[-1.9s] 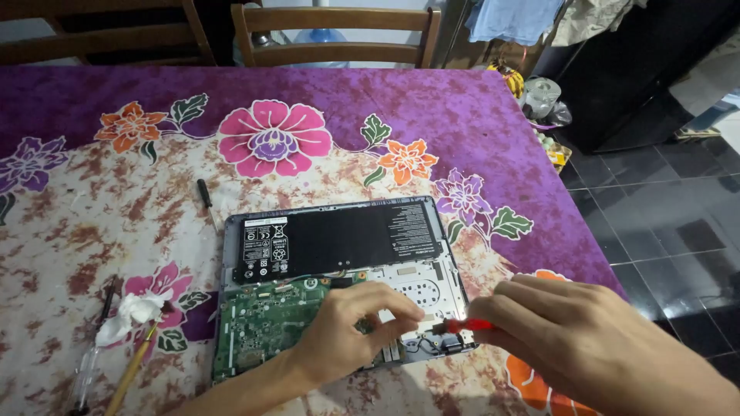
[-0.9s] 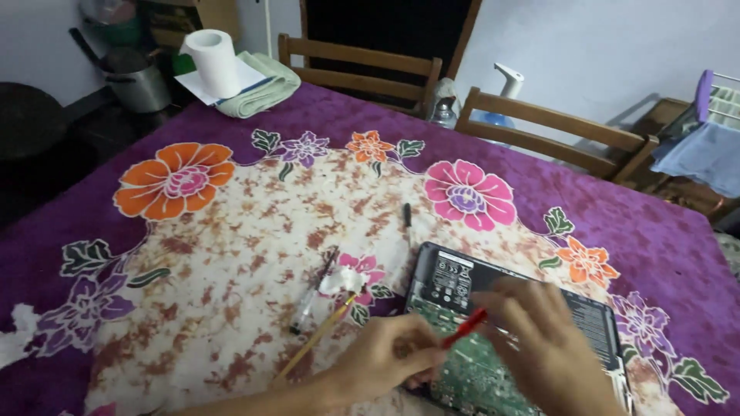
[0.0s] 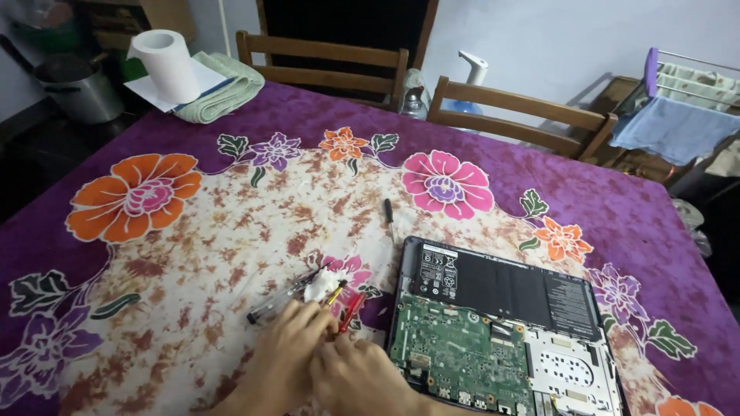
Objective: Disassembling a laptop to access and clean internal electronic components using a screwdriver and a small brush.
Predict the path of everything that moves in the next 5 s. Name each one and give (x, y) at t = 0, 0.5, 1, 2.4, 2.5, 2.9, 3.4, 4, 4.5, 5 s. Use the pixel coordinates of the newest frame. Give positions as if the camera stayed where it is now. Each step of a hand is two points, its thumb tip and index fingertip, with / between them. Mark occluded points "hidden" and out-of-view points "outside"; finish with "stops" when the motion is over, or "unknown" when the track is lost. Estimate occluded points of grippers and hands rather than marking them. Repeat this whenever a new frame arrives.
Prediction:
red-handled screwdriver: (349, 312) (361, 325) hidden hidden hidden hidden hidden hidden hidden hidden
left hand: (308, 347)/(331, 335) (374, 330)/(384, 316) (422, 300)/(427, 256) (442, 309)/(447, 301) (441, 308)/(449, 301) (425, 301)/(444, 303) stops
right hand: (320, 368)/(326, 356) (515, 317)/(507, 296) (580, 343)/(582, 293) (466, 307)/(467, 306) (466, 307)/(467, 307) (466, 307)/(467, 308) (466, 306)/(466, 307) (467, 307)/(466, 307) stops

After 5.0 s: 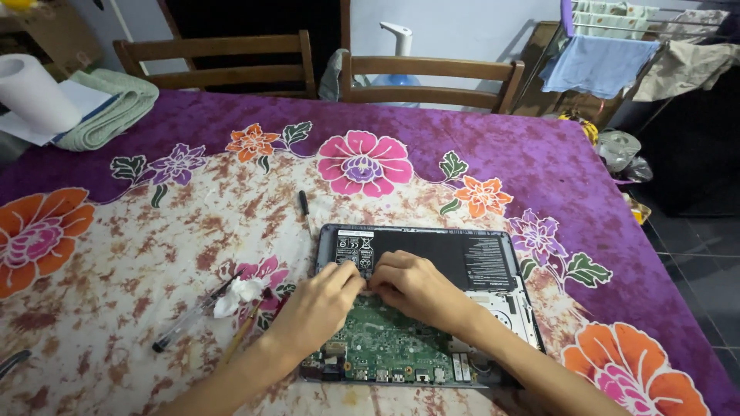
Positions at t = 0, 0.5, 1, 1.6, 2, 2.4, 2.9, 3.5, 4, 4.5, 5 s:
black laptop battery: (421, 258) (421, 258) (421, 258) (421, 258) (421, 258) (421, 258) (423, 261) (421, 259) (415, 253) (415, 211) (412, 200)
left hand: (341, 290)/(357, 285) (332, 286)/(350, 286) (341, 280)/(352, 290) (335, 283)/(351, 286) (332, 288)/(350, 285) (337, 291)/(356, 280) (342, 271)/(361, 257) (335, 267)/(337, 241) (339, 284)/(337, 246) (332, 289)/(327, 248) (330, 291)/(336, 261)
right hand: (376, 288)/(374, 288) (372, 284)/(375, 284) (372, 287)/(378, 287) (376, 287)/(380, 288) (374, 285)/(378, 289) (374, 284)/(381, 286) (426, 296)/(411, 252) (466, 298)/(435, 235) (463, 280)/(454, 266) (461, 202)/(459, 193) (443, 180)/(437, 178)

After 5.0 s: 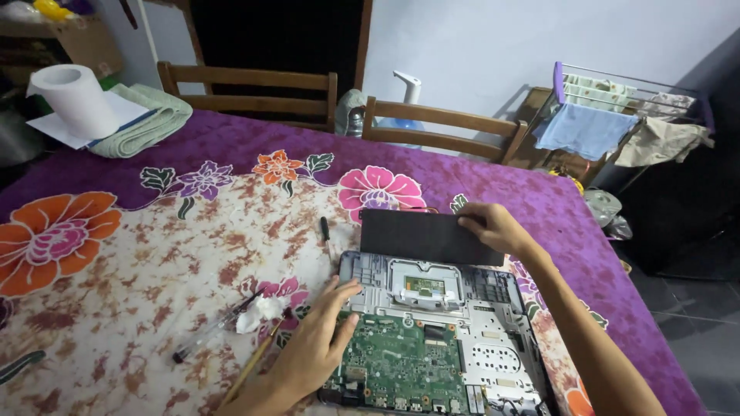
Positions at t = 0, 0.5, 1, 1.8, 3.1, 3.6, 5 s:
red-handled screwdriver: hidden hidden hidden hidden (439, 276) (421, 280) (428, 265)
left hand: (357, 317)/(362, 288) (356, 316)/(362, 292) (356, 316)/(363, 294) (324, 309)/(333, 282) (410, 311)/(412, 292) (407, 289)/(409, 290) (431, 294)/(419, 298)
right hand: (461, 221)/(455, 219) (444, 230)/(447, 233) (438, 238)/(444, 234) (452, 241)/(452, 226) (431, 278)/(433, 275) (416, 278)/(417, 276) (423, 275)/(428, 268)

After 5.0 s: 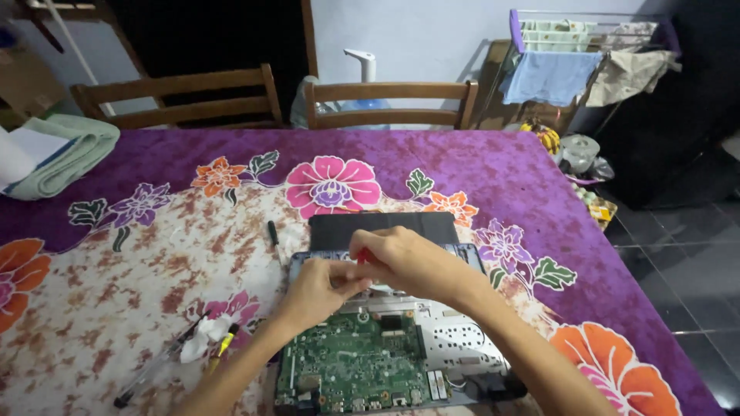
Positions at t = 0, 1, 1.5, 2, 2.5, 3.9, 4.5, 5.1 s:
red-handled screwdriver: (363, 259) (361, 271) (361, 264) (361, 263) (360, 266) (355, 274) (355, 271) (348, 265)
left hand: (375, 287)/(365, 293) (365, 274)/(365, 262) (372, 275)/(361, 268) (370, 269)/(358, 267) (377, 274)/(365, 278) (381, 280)/(354, 275) (358, 275)/(358, 265) (369, 277)/(351, 278)
right hand: (352, 272)/(359, 263) (376, 262)/(369, 275) (372, 267)/(371, 273) (358, 255)/(367, 248) (357, 260)/(362, 266) (357, 267)/(357, 277) (362, 261)/(354, 269) (343, 282)/(349, 263)

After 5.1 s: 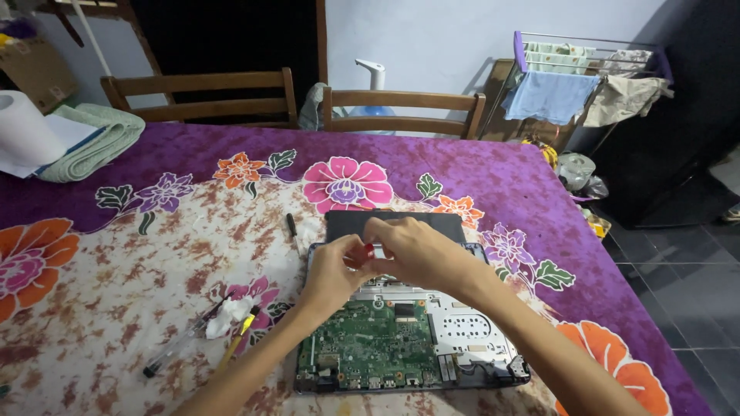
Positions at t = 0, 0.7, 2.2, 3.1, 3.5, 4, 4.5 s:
red-handled screwdriver: (369, 252) (379, 260) (405, 255) (426, 260) (428, 267) (428, 267) (422, 260)
left hand: (386, 265)/(369, 265) (368, 273)/(373, 262) (355, 290)/(354, 286) (377, 289)/(378, 281) (403, 277)/(404, 278) (405, 280)/(403, 279) (424, 273)/(430, 250)
right hand: (366, 265)/(370, 250) (378, 247)/(380, 243) (417, 243)/(417, 248) (434, 250)/(433, 247) (434, 257)/(433, 255) (431, 256)/(430, 254) (425, 255)/(421, 261)

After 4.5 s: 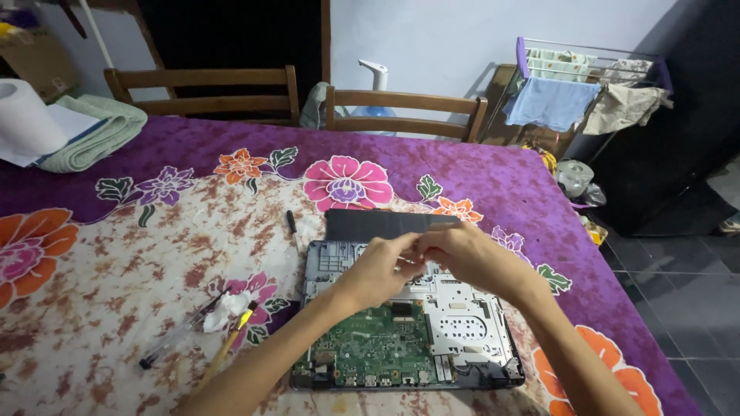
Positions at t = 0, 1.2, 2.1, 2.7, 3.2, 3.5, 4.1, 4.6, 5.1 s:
left hand: (423, 272)/(429, 250) (437, 275)/(418, 268) (432, 267)/(430, 261) (449, 275)/(436, 266) (433, 270)/(438, 264) (436, 276)/(432, 263) (433, 276)/(430, 267) (435, 277)/(424, 266) (438, 279)/(429, 266)
right hand: (424, 254)/(420, 260) (423, 257)/(430, 252) (440, 256)/(431, 254) (436, 259)/(433, 256) (437, 258)/(436, 256) (436, 259)/(437, 260) (429, 260)/(433, 254) (430, 263)/(431, 258) (430, 253)/(431, 252)

